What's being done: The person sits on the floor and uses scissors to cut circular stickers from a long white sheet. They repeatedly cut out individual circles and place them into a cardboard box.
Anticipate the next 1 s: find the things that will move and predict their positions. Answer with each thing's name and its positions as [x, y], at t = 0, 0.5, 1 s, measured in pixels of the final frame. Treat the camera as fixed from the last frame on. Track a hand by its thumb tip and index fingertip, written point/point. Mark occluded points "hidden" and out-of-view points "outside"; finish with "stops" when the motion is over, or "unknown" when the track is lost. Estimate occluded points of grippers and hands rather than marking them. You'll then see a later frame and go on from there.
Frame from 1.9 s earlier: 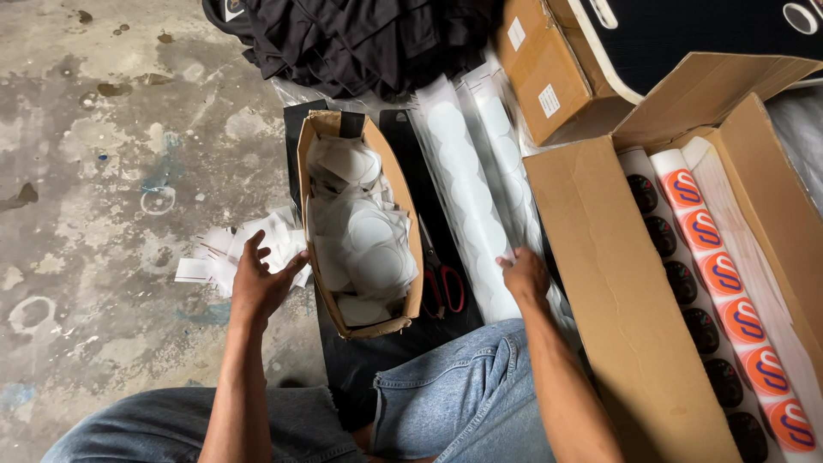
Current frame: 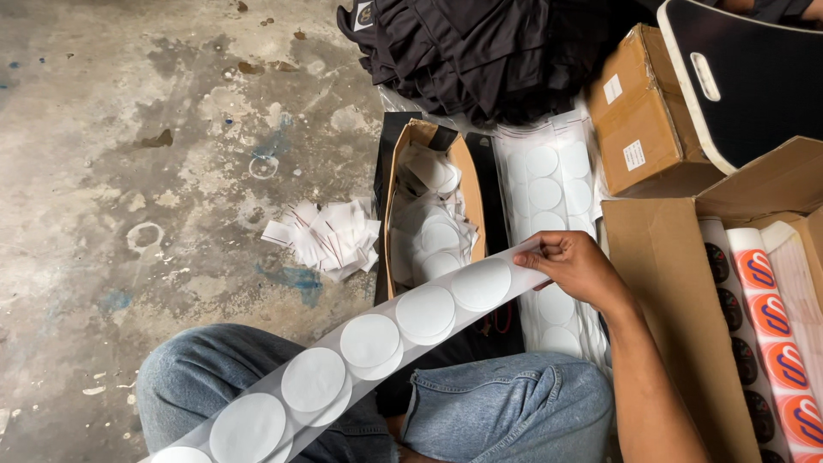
long strip of white circular stickers: [345, 360] [339, 369] [318, 372]
right hand: [514, 263]/[515, 263] [530, 254]/[530, 250] [528, 252]/[530, 242]

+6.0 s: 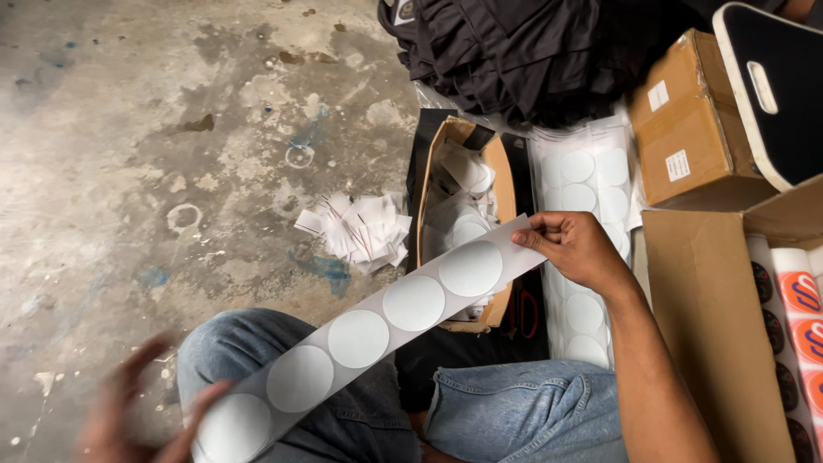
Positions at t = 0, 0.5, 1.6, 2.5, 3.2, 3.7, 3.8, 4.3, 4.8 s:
long strip of white circular stickers: [337, 352] [357, 345] [342, 340] [338, 336] [336, 340] [330, 338] [324, 340] [331, 343] [360, 351]
red and black scissors: [518, 301] [518, 301] [513, 309] [522, 335] [524, 331] [488, 255] [470, 233] [484, 209] [576, 253]
left hand: [273, 373]/[223, 317] [440, 280]/[426, 288] [422, 285]/[409, 296] [416, 273]/[390, 291] [417, 281]/[382, 293] [376, 261]/[372, 277] [362, 251]/[362, 268] [375, 251]/[374, 265] [444, 308]/[426, 318]
right hand: [514, 243]/[514, 243] [521, 241]/[525, 250] [520, 317]/[522, 322] [510, 361]/[506, 361] [525, 378]/[526, 368] [485, 302]/[495, 298] [468, 270]/[479, 270] [486, 254]/[488, 255] [522, 296]/[546, 282]

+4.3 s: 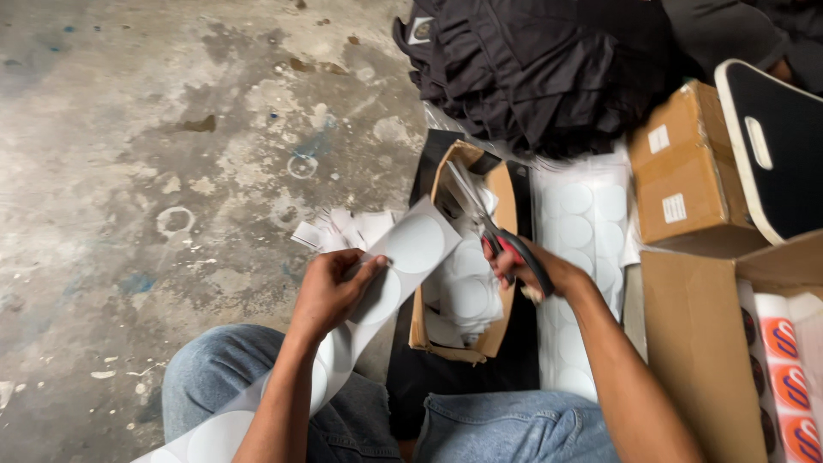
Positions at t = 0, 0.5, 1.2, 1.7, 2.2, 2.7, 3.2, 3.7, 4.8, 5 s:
long strip of white circular stickers: [328, 363] [358, 373] [341, 376] [345, 376] [346, 373] [296, 381] [297, 376] [333, 372] [303, 357] [301, 358]
red and black scissors: [494, 234] [586, 288] [505, 408] [504, 397] [501, 399] [488, 375] [487, 362] [566, 287] [488, 371] [487, 371]
left hand: [381, 269]/[378, 283] [450, 334]/[430, 343] [447, 313]/[417, 328] [451, 318]/[418, 330] [448, 316]/[415, 328] [452, 317]/[412, 326] [450, 315]/[413, 324] [440, 339]/[418, 344] [445, 309]/[415, 307] [444, 308]/[413, 306]
right hand: [492, 280]/[493, 281] [527, 326]/[551, 313] [505, 439]/[501, 449] [521, 459]/[489, 437] [494, 441]/[510, 453] [486, 422]/[488, 417] [472, 396]/[487, 405] [507, 318]/[535, 312] [500, 424]/[481, 410] [488, 412]/[483, 411]

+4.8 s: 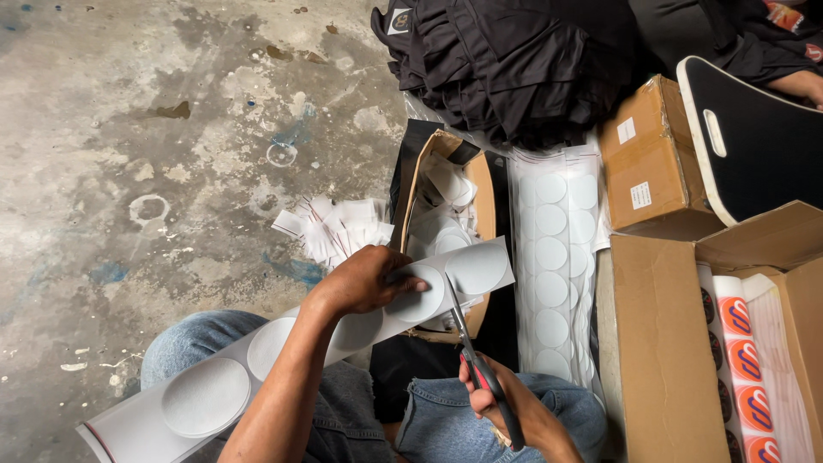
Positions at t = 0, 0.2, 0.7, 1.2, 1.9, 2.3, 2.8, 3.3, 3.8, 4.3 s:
long strip of white circular stickers: [289, 345] [287, 346] [287, 348] [269, 357] [273, 357] [274, 357] [368, 323] [384, 321] [410, 314] [424, 316]
red and black scissors: [471, 355] [470, 354] [471, 359] [467, 353] [456, 346] [480, 314] [566, 267] [566, 269] [613, 239] [632, 225]
left hand: [429, 295]/[399, 294] [428, 294]/[398, 294] [426, 296]/[390, 294] [430, 301]/[391, 301] [425, 310]/[400, 311] [427, 315]/[407, 318] [434, 314]/[417, 316] [430, 317]/[423, 315] [426, 321]/[414, 317] [435, 324]/[418, 329]
right hand: [483, 405]/[464, 392] [471, 393]/[466, 393] [459, 401]/[472, 402] [466, 404]/[469, 396] [450, 383]/[460, 387] [454, 359]/[465, 347] [508, 305]/[539, 298] [511, 310]/[541, 302] [557, 282]/[588, 272] [581, 268]/[611, 256]

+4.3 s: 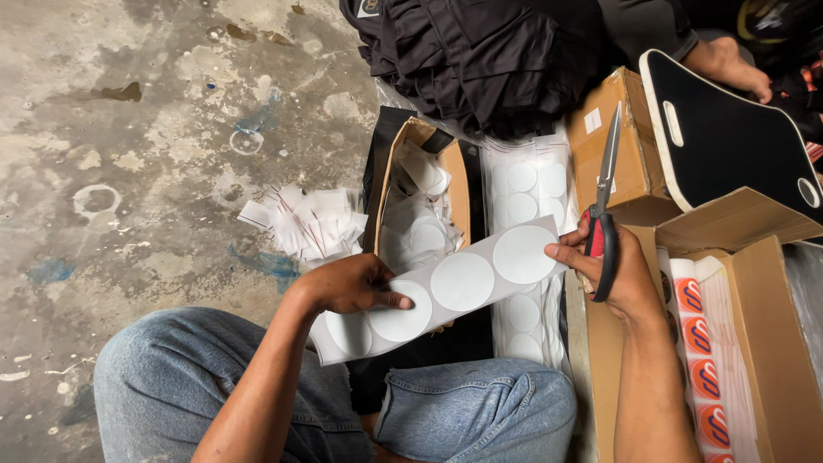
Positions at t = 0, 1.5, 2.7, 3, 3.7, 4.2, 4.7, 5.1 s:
long strip of white circular stickers: [401, 306] [363, 281] [377, 292] [377, 290] [363, 304] [357, 301] [408, 280] [398, 267]
red and black scissors: [601, 212] [518, 367] [468, 336] [469, 342] [460, 328] [479, 288] [549, 236] [497, 353]
left hand: [412, 313]/[395, 319] [404, 252]/[366, 265] [415, 266]/[374, 273] [413, 266]/[372, 274] [417, 277]/[384, 288] [411, 274]/[376, 283] [419, 278]/[402, 286] [409, 259]/[369, 267]
right hand: [553, 254]/[581, 242] [516, 379]/[493, 376] [486, 371]/[460, 372] [467, 375]/[471, 380] [455, 372]/[461, 373] [444, 325]/[455, 318] [496, 265]/[522, 265] [498, 396]/[483, 381]

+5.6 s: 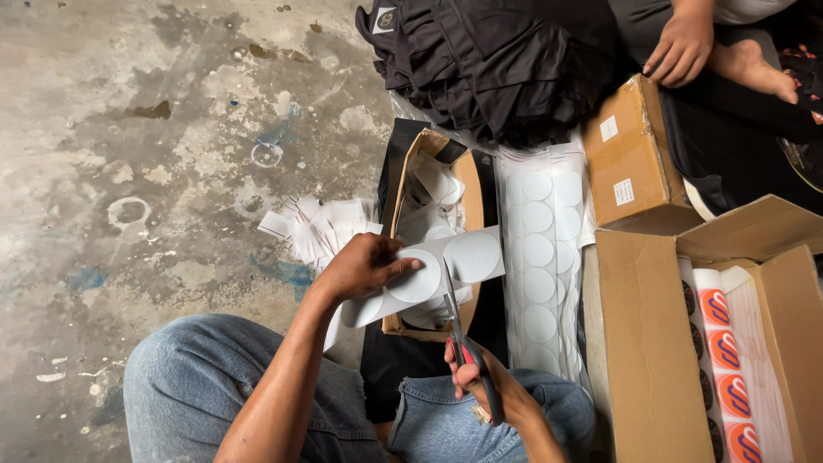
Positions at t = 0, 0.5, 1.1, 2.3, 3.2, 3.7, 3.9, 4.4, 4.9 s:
long strip of white circular stickers: [409, 277] [407, 277] [376, 304] [422, 274] [422, 275] [399, 291] [399, 293] [398, 298] [457, 264]
red and black scissors: [460, 341] [461, 347] [452, 329] [509, 358] [463, 341] [460, 340] [459, 337] [466, 315] [545, 265]
left hand: [422, 272]/[380, 275] [421, 274]/[389, 282] [423, 288]/[385, 287] [421, 277]/[391, 280] [420, 280]/[386, 282] [419, 289]/[399, 294] [420, 291]/[395, 295] [420, 297]/[407, 301] [424, 270]/[416, 277]
right hand: [460, 386]/[449, 374] [445, 385]/[460, 387] [444, 373]/[448, 366] [541, 381]/[490, 385] [464, 377]/[456, 375] [458, 382]/[460, 380] [453, 377]/[456, 380] [448, 355]/[454, 348] [501, 291]/[517, 287]

